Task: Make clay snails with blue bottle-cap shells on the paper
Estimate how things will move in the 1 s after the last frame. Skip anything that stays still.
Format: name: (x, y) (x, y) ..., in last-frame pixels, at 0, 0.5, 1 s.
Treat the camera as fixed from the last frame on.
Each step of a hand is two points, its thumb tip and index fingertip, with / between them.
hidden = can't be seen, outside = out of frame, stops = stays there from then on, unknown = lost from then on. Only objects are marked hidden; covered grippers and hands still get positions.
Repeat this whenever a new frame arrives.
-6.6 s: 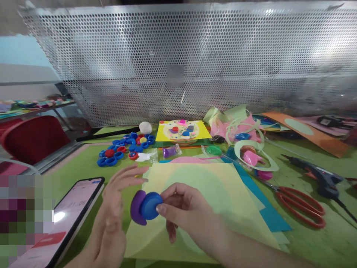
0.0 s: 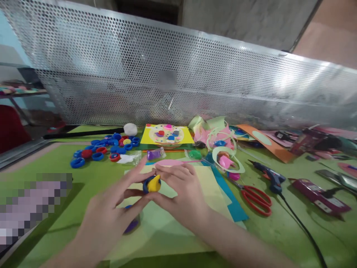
yellow clay piece: (155, 183) (149, 185) (142, 187)
blue bottle cap: (148, 184) (148, 196) (139, 188)
left hand: (151, 191)/(153, 169) (149, 196)/(143, 191) (142, 187)/(130, 160)
right hand: (145, 192)/(151, 176) (152, 195)/(144, 170) (140, 220)/(154, 162)

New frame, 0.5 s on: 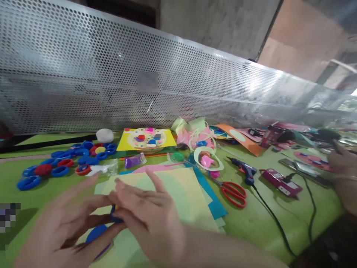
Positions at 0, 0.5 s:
yellow clay piece: (117, 200) (108, 204)
blue bottle cap: (115, 214) (104, 206)
left hand: (119, 212)/(113, 207) (110, 203)/(97, 173)
right hand: (119, 213)/(107, 185) (102, 246)/(119, 175)

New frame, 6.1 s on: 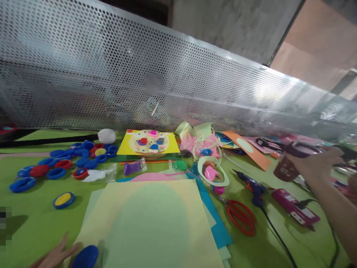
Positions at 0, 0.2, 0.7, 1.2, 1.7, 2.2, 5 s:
blue bottle cap with purple clay snail body: (85, 259) (85, 259) (85, 259) (97, 266) (154, 190) (144, 211) (143, 217)

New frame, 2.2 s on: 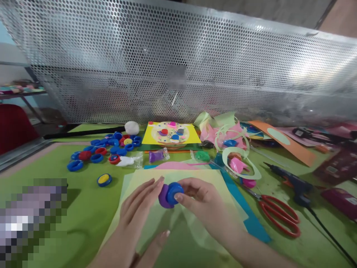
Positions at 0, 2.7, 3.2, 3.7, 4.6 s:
blue bottle cap with purple clay snail body: (171, 195) (172, 200) (174, 197) (168, 202) (160, 224)
right hand: (173, 195)/(173, 189) (174, 194)/(175, 196) (176, 192)/(177, 191) (167, 201)/(171, 199) (151, 229)/(161, 220)

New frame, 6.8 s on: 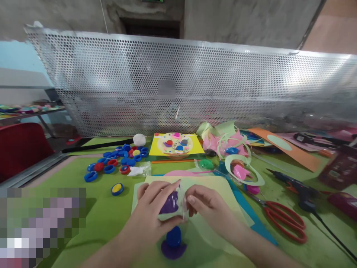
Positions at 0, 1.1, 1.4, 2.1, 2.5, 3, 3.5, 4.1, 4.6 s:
clear bag of purple clay: (170, 203) (181, 200) (182, 203) (191, 204) (193, 205) (192, 208) (192, 204) (192, 210) (190, 199)
left hand: (182, 216)/(180, 184) (188, 220)/(188, 239) (182, 209)/(173, 229) (168, 201)/(168, 198) (175, 200)/(151, 162) (177, 202)/(148, 167) (175, 191)/(154, 168) (180, 204)/(159, 169) (164, 178)/(166, 173)
right hand: (185, 199)/(187, 208) (178, 230)/(200, 233) (191, 206)/(203, 216) (184, 225)/(179, 190) (183, 230)/(178, 187) (180, 232)/(177, 189) (181, 220)/(180, 185) (180, 228)/(175, 196) (183, 207)/(183, 188)

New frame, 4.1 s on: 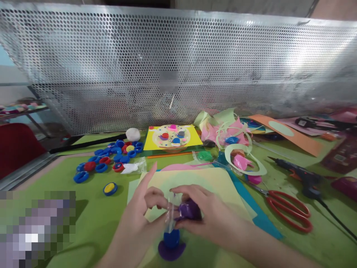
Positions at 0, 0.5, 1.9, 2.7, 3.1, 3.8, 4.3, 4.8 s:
clear bag of purple clay: (188, 211) (186, 198) (186, 229) (176, 167) stops
small purple clay piece: hidden (165, 183) (171, 190) (163, 186) (180, 205) (178, 205) (173, 206) hidden
left hand: (176, 204)/(152, 166) (156, 177)/(160, 170) (171, 208)/(172, 218) (167, 187)/(155, 163) (177, 197)/(171, 172) (180, 202)/(173, 177) (177, 199)/(170, 174) (182, 210)/(174, 183)
right hand: (177, 229)/(170, 194) (179, 206)/(179, 185) (182, 205)/(193, 219) (193, 175)/(190, 158) (179, 209)/(170, 205) (185, 204)/(178, 208) (183, 207)/(168, 202) (174, 225)/(169, 201)

